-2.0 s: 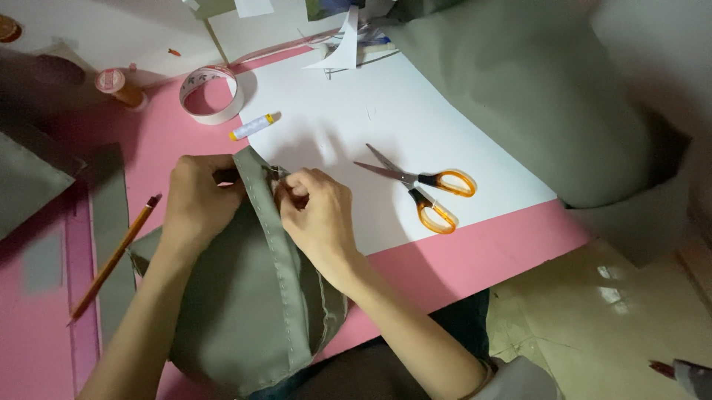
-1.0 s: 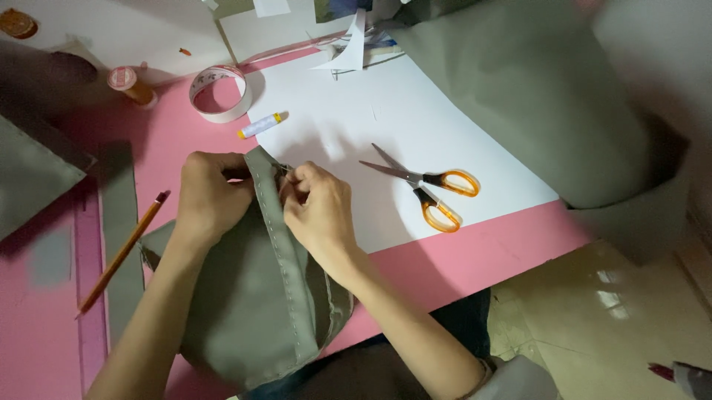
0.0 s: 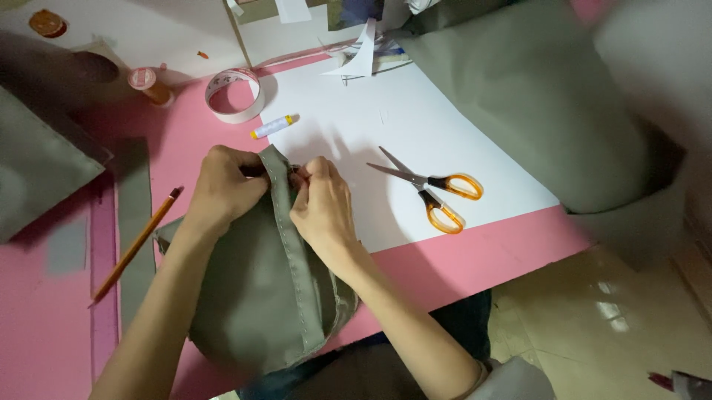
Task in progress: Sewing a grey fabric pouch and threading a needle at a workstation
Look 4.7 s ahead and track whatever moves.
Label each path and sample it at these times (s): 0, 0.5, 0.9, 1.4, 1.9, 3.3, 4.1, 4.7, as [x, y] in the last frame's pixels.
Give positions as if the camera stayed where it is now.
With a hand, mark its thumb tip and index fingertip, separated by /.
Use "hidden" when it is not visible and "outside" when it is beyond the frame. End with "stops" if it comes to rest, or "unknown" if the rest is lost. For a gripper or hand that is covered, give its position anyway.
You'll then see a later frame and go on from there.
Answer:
sewing needle with thread: [295, 167] [294, 167] [296, 168] [298, 170] [300, 172] hidden hidden [308, 160]
left hand: [260, 179]/[272, 168] [266, 176]/[274, 167] [263, 180]/[278, 171] [263, 178]/[279, 163] [267, 177]/[280, 166] [261, 179]/[283, 178] stops
right hand: [309, 186]/[306, 178] [299, 184]/[297, 182] [300, 177]/[301, 178] [298, 198]/[302, 197] [302, 191]/[308, 198] [302, 181]/[300, 178] [298, 185]/[297, 182] [315, 162]/[317, 160]

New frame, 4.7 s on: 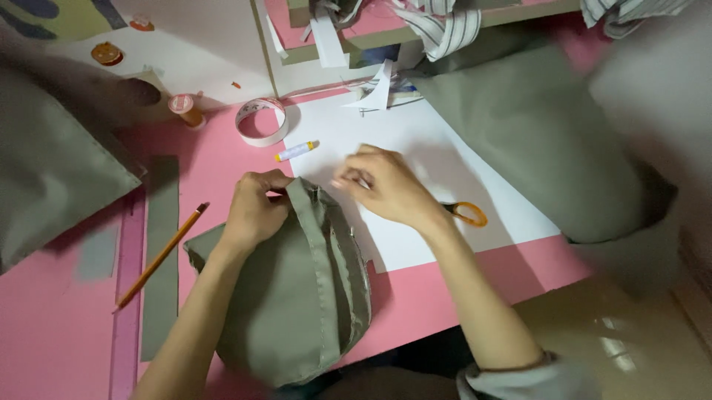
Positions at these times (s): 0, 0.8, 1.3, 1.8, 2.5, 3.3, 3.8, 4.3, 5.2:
sewing needle with thread: [335, 182] [322, 203] hidden hidden [317, 176] [313, 182] [310, 185] [315, 185] [316, 177]
left hand: [291, 197]/[307, 193] [289, 197]/[306, 187] [295, 198]/[308, 187] [293, 201]/[307, 199] [292, 194]/[304, 189] [296, 198]/[309, 196] [294, 205]/[307, 195] [287, 206]/[298, 213] [283, 206]/[291, 213]
right hand: [341, 184]/[343, 183] [320, 210]/[326, 209] [315, 213]/[317, 215] [320, 217]/[319, 205] [319, 171]/[318, 173] [320, 153]/[319, 156] [318, 186]/[312, 189] [315, 181]/[313, 183] [318, 175]/[317, 166]

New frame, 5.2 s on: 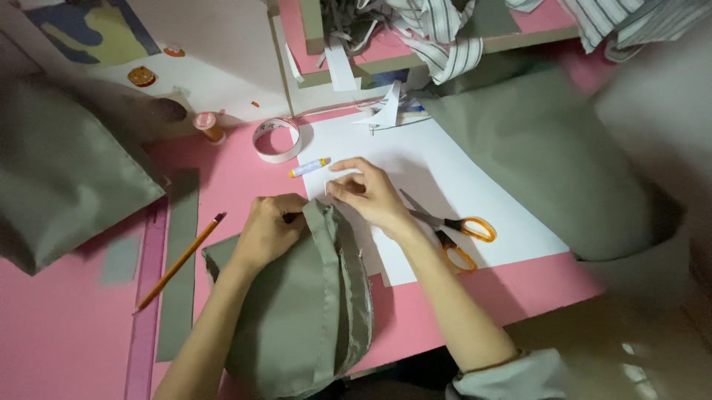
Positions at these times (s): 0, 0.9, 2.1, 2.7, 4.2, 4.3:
sewing needle with thread: [326, 189] [429, 128] hidden [334, 220] stops
left hand: [294, 216]/[301, 223] [305, 219]/[319, 213] [316, 217]/[311, 219] [315, 214]/[323, 207] [306, 216]/[319, 206] [303, 217]/[318, 207]
right hand: [327, 187]/[327, 179] [434, 115]/[432, 113] [465, 180]/[466, 164] [330, 229]/[336, 223] [327, 228]/[329, 227] [331, 231]/[332, 231]

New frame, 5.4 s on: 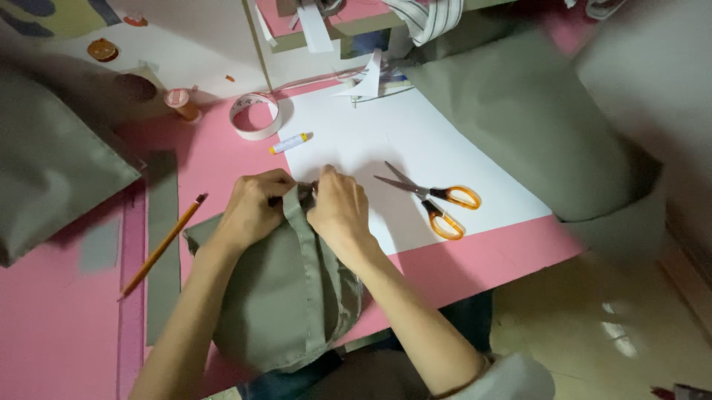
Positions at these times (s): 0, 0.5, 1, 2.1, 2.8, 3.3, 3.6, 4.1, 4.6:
sewing needle with thread: hidden hidden hidden [306, 174] [304, 160] [303, 147] [339, 160] [306, 172] [308, 178]
left hand: [285, 200]/[297, 207] [285, 194]/[302, 189] [283, 195]/[299, 192] [283, 194]/[301, 190] [281, 194]/[296, 195] [278, 193]/[295, 194] [279, 191]/[298, 190] stops
right hand: [320, 196]/[321, 190] [323, 208]/[325, 188] [317, 208]/[320, 206] [323, 201]/[319, 189] [314, 201]/[315, 186] [313, 157]/[315, 155] [340, 154]/[342, 153] [312, 172]/[306, 169] [315, 187]/[307, 183]

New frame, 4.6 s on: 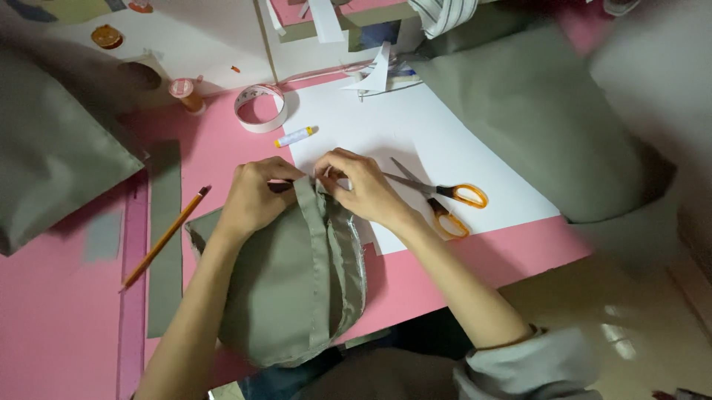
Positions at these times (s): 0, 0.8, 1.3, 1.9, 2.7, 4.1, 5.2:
sewing needle with thread: [315, 173] [314, 169] [314, 167] [320, 164] [330, 152] hidden [453, 114]
left hand: [295, 188]/[306, 181] [299, 201]/[305, 195] [289, 177]/[302, 173] [292, 183]/[306, 183] [290, 185]/[309, 182] [300, 193]/[311, 189] [316, 201]/[324, 187]
right hand: [322, 182]/[313, 178] [328, 200]/[315, 194] [320, 167]/[316, 164] [320, 164]/[323, 158] [342, 155]/[334, 149] [398, 66]/[407, 56] [460, 113]/[459, 108]

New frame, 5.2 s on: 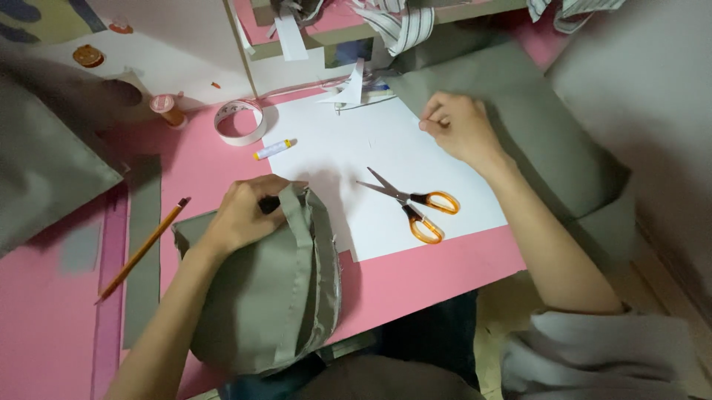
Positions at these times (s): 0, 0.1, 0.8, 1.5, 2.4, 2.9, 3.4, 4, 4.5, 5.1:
grey fabric pouch: [265, 282] [265, 282] [265, 280] [264, 277] [267, 278] [259, 279] [258, 271] [232, 291] stops
orange-handled scissors: [413, 203] [413, 203] [467, 226] [369, 246] [367, 211] [466, 218] stops
sewing needle with thread: [421, 124] [421, 125] [410, 142] [410, 142] [410, 142] [410, 142] [410, 142] [349, 171] [326, 186] [333, 200]
left hand: [291, 208]/[299, 194] [289, 207]/[299, 194] [276, 205]/[280, 204] [282, 200]/[286, 195] [286, 201]/[287, 195] [292, 168]/[295, 174] [320, 283]/[282, 281] [228, 243]/[249, 243] [310, 199]/[320, 195] [326, 206]/[326, 196]
right hand: [426, 123]/[426, 118] [427, 124]/[426, 119] [472, 262]/[493, 259] [386, 286]/[397, 284] [370, 229]/[386, 255] [489, 247]/[484, 216] [354, 197]/[348, 189] [346, 153]/[350, 156] [325, 188]/[337, 170] [331, 208]/[342, 196]

